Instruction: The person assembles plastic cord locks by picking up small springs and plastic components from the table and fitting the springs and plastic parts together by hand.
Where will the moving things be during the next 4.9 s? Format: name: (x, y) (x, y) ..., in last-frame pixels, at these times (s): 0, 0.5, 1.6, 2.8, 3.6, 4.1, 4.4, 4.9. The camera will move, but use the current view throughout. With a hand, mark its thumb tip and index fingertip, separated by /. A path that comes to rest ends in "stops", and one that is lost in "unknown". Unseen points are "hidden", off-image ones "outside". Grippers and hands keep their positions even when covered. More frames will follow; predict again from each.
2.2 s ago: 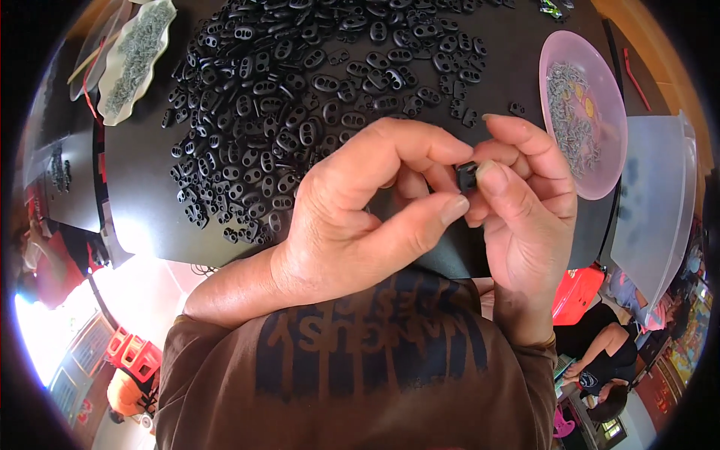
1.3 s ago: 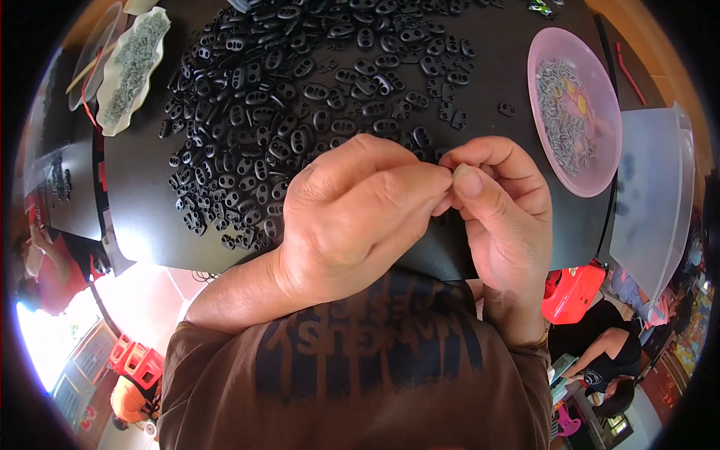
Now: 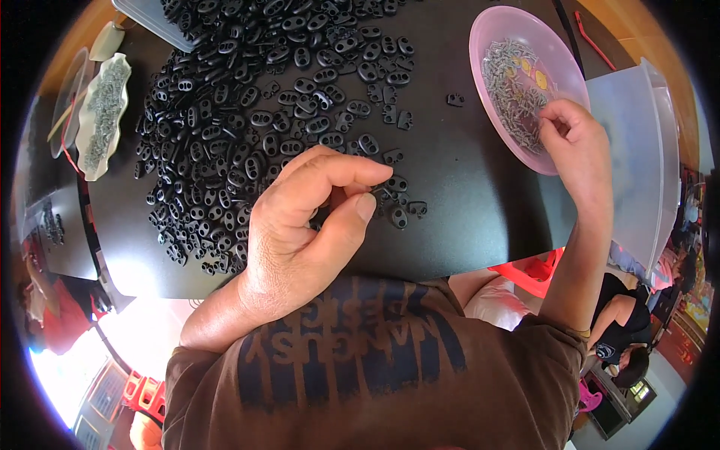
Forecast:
black plastic cord lock plunger: hidden hidden hidden (388, 191) (380, 184) (383, 186) (349, 162) (323, 150)
small metal spring: hidden hidden (407, 190) hidden (393, 190) (377, 176) (367, 167) (342, 151)
left hand: (360, 205)/(380, 176) (361, 206)/(379, 178) (360, 189)/(384, 157) (362, 199)/(383, 178) (366, 192)/(379, 167) (363, 197)/(376, 173) (334, 174)/(346, 146) (308, 160)/(323, 128)
right hand: (549, 125)/(550, 121) (561, 116)/(559, 112) (417, 199)/(416, 160) (405, 208)/(409, 165) (401, 218)/(412, 167) (391, 200)/(398, 191) (435, 175)/(436, 152) (444, 187)/(446, 173)

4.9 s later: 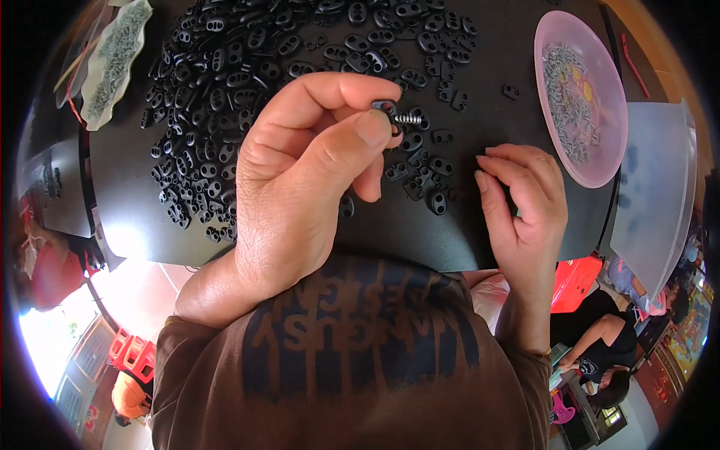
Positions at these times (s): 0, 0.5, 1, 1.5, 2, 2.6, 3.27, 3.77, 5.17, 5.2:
black plastic cord lock plunger: (386, 114) (384, 112) (394, 116) (406, 121) (424, 149) (423, 154) (423, 158) hidden (422, 150) (423, 150)
small metal spring: (408, 119) (407, 118) (415, 124) (427, 129) (446, 155) (442, 157) (442, 161) hidden (438, 153) (438, 153)
black oval cord lock housing: hidden hidden hidden (451, 141) (454, 146) (459, 154) stops
left hand: (367, 121)/(387, 89) (361, 114)/(381, 83) (375, 121)/(395, 94) (381, 122)/(400, 95) (403, 145)/(422, 123) (405, 153)/(421, 130) (408, 159)/(419, 139) unknown
right hand: (488, 179)/(494, 165) (460, 176)/(466, 156) (458, 164)/(464, 152) (461, 154)/(470, 144) (449, 171)/(453, 141) (477, 159)/(472, 126) (487, 162)/(475, 133) (487, 163)/(477, 132) (464, 178)/(472, 125) (463, 177)/(471, 124)

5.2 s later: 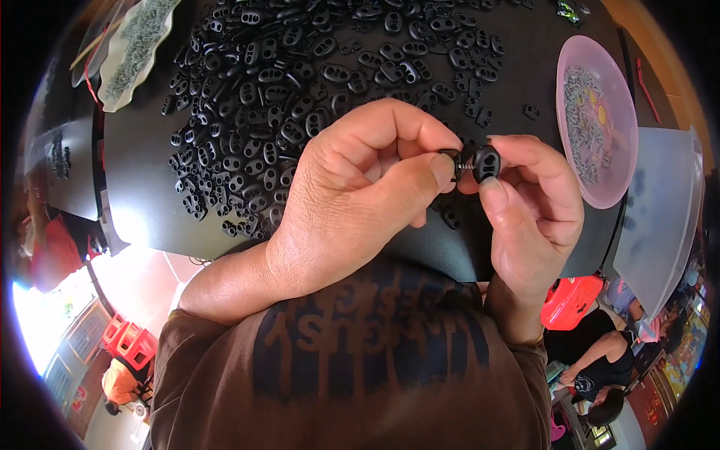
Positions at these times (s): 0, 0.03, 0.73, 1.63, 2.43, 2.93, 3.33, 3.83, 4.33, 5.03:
black plastic cord lock plunger: (451, 163) (451, 163) (464, 167) (467, 176) (472, 180) (468, 178) (462, 161) (461, 163) (470, 160) (471, 163)
small metal spring: (466, 166) (466, 167) hidden hidden (487, 176) (486, 177) (480, 167) (479, 168) hidden hidden
left hand: (439, 165)/(451, 146) (439, 164)/(451, 145) (446, 171)/(461, 146) (444, 184)/(457, 144) (449, 182)/(463, 159) (447, 192)/(449, 177) (453, 177)/(449, 169) (451, 175)/(451, 179) (459, 174)/(459, 175) (460, 176)/(465, 157)
right hand: (487, 192)/(499, 143) (486, 191)/(498, 142) (485, 188)/(500, 142) (498, 185)/(501, 142) (515, 188)/(508, 149) (517, 186)/(517, 149) (510, 187)/(511, 146) (500, 186)/(509, 155) (494, 189)/(507, 152) (497, 185)/(504, 150)

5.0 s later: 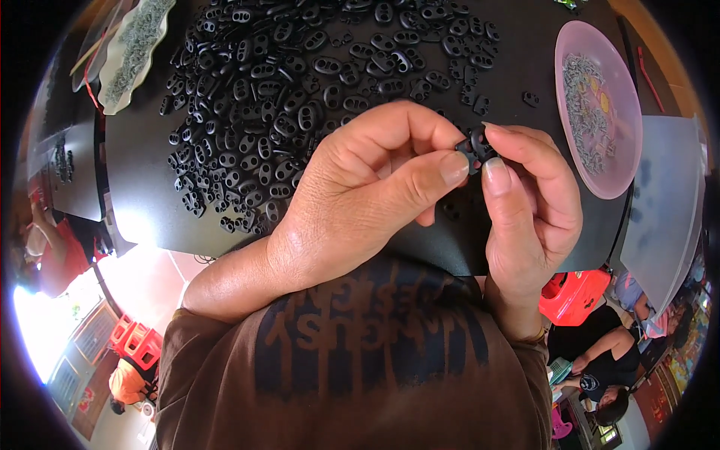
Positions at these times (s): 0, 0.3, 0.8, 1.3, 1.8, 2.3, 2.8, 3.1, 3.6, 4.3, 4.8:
black plastic cord lock plunger: (466, 151) (463, 154) (479, 168) hidden hidden hidden hidden hidden hidden hidden hidden
black oval cord lock housing: (483, 144) (477, 146) (487, 153) (488, 168) (484, 169) (589, 89) stops
left hand: (454, 165)/(459, 145) (452, 165)/(460, 119) (463, 182)/(475, 126) (464, 197)/(474, 146) (464, 203)/(477, 147) (418, 132)/(433, 111) (393, 110)/(415, 93) (396, 114)/(418, 96) (406, 118)/(424, 104) (464, 231)/(502, 206) (462, 211)/(485, 193)
right hand: (494, 174)/(499, 137) (473, 187)/(486, 136) (487, 194)/(494, 122) (480, 195)/(488, 136) (485, 204)/(507, 141) (647, 159)/(665, 146) (462, 149)/(469, 117) (460, 151)/(456, 117) (485, 152)/(475, 119) (497, 197)/(501, 149) (515, 211)/(495, 178)

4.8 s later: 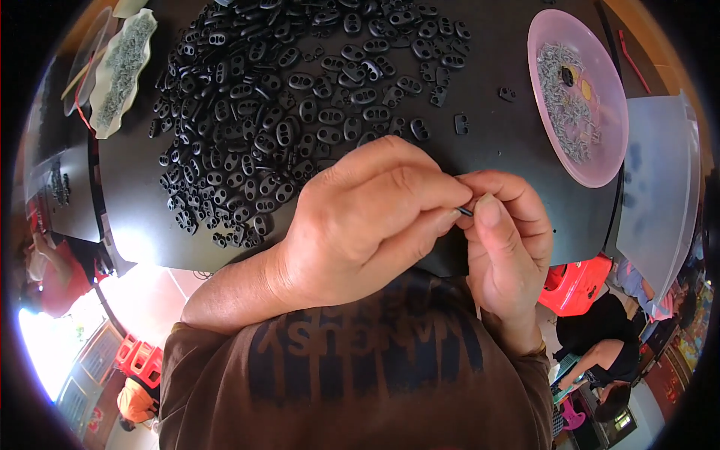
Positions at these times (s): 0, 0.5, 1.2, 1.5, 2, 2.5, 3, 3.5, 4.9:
black plastic cord lock plunger: (465, 210) (450, 187) (455, 184) (450, 190) (442, 200) stops
left hand: (440, 213)/(459, 193) (427, 196)/(443, 168) (426, 189)/(439, 164) (434, 184)/(446, 161) (426, 202)/(443, 185) stops
right hand: (493, 208)/(471, 176) (469, 205)/(457, 183) (454, 202)/(466, 179) (456, 196)/(462, 177) (596, 136)/(602, 122) (581, 139)/(579, 127) (582, 132)/(582, 114) (577, 129)/(578, 122) (592, 126)/(598, 105)

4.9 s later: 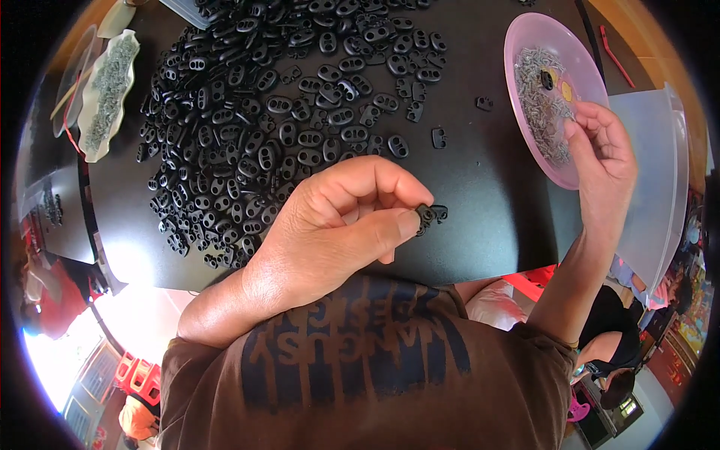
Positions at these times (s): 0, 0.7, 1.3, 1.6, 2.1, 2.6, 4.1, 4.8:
black plastic cord lock plunger: (424, 215) hidden hidden hidden hidden hidden (408, 183) (407, 189)
small metal spring: (570, 118) (450, 201) (439, 211) (432, 211) (424, 208) (418, 207) (433, 199) (423, 196)
left hand: (407, 221)/(422, 203) (391, 214)/(429, 195) (416, 228)/(428, 204) (403, 220)/(417, 208) (394, 219)/(405, 212) (395, 219)/(404, 209) (391, 205)/(408, 157) (397, 207)/(402, 165)
right hand: (572, 127)/(578, 105) (456, 217)/(461, 189) (451, 218)/(451, 180) (441, 224)/(441, 184) (577, 151)/(583, 130) (435, 208)/(434, 196) (436, 208)/(432, 188) (431, 207)/(424, 187)

